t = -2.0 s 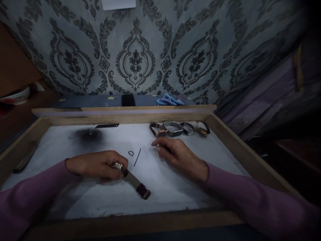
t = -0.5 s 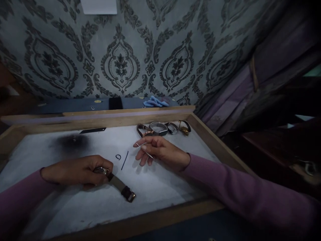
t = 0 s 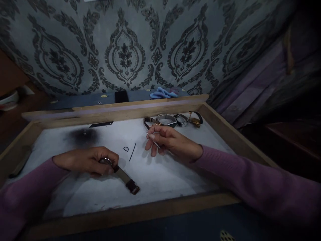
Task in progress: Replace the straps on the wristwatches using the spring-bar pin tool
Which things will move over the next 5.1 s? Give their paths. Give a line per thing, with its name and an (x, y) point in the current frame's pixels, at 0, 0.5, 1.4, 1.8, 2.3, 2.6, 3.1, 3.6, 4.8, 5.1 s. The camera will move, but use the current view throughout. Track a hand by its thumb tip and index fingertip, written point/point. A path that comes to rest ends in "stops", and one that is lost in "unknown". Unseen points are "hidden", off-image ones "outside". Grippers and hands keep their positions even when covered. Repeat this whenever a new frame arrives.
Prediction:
wristwatch with brown leather strap: (106, 162) (106, 158) (108, 159) (110, 161) (112, 160) (110, 158) (111, 155) stops
thin silver spring-bar pin tool: (153, 141) (156, 129) (168, 149) (171, 153) (170, 151) (152, 148) (132, 156) (131, 152) (128, 152) (127, 152)
left hand: (116, 174)/(108, 176) (117, 168)/(109, 170) (119, 169)/(110, 170) (121, 171)/(110, 173) (121, 168)/(112, 171) (120, 168)/(112, 169) (120, 163)/(114, 166) (122, 161)/(120, 163) (122, 161)/(120, 162) (123, 160)/(118, 161)
right hand: (146, 135)/(151, 137) (152, 126)/(157, 128) (168, 152)/(163, 152) (165, 147)/(164, 151) (163, 144)/(160, 147) (153, 151)/(141, 136) (130, 155)/(134, 159) (130, 151)/(133, 155) (127, 153)/(127, 156) (125, 154)/(127, 156)

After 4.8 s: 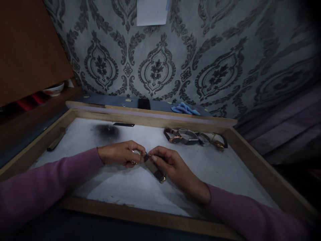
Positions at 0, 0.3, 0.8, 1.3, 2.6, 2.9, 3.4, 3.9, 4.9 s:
right hand: (150, 156)/(148, 159) (149, 157)/(148, 160) (149, 157)/(149, 160) (149, 158)/(149, 160) (150, 156)/(150, 159) (149, 158)/(149, 157) (151, 154)/(148, 156) (148, 158)/(144, 158) (151, 158)/(142, 154)

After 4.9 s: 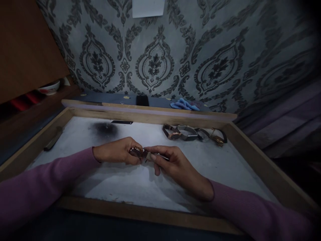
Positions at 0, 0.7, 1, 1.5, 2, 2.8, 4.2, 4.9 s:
left hand: (141, 164)/(138, 164) (142, 163)/(135, 164) (142, 163)/(133, 162) (142, 164)/(133, 162) (142, 164)/(133, 162) (142, 164)/(131, 161) (143, 165)/(132, 161) (147, 165)/(139, 165)
right hand: (149, 156)/(140, 151) (150, 155)/(142, 150) (150, 156)/(141, 152) (151, 155)/(143, 152) (152, 155)/(143, 152) (151, 155)/(142, 151) (156, 158)/(142, 154) (156, 158)/(143, 156)

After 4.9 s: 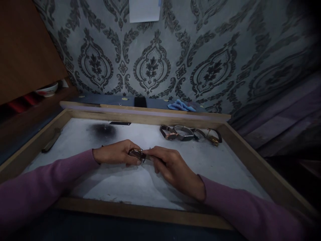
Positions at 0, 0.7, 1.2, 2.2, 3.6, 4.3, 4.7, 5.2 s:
thin silver spring-bar pin tool: hidden hidden (149, 155) (152, 148) (149, 153) stops
left hand: (144, 164)/(136, 165) (145, 160)/(143, 165) (144, 161)/(142, 166) (143, 161)/(139, 165) stops
right hand: (152, 157)/(140, 156) (152, 158)/(140, 155) (149, 157)/(143, 151) (151, 152)/(147, 147) (150, 154)/(148, 162) stops

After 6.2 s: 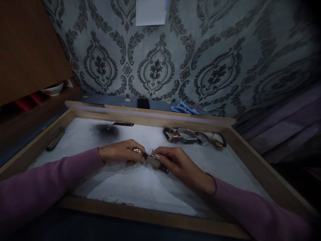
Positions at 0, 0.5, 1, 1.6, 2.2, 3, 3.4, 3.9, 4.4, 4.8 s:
left hand: (145, 162)/(142, 166) (146, 162)/(143, 165) (145, 162)/(143, 166) (146, 164)/(144, 168) (147, 165)/(143, 169) (147, 163)/(144, 167) (150, 162)/(145, 167) stops

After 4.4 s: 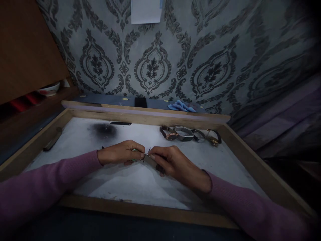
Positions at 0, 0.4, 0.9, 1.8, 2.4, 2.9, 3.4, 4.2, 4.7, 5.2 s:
left hand: (148, 156)/(138, 162) (147, 157)/(139, 163) (144, 163)/(141, 164) (144, 165)/(140, 167) (145, 167)/(141, 169) (146, 166)/(143, 169) (146, 166)/(143, 169) (146, 166)/(142, 169) (145, 164)/(139, 166) (145, 165)/(139, 167)

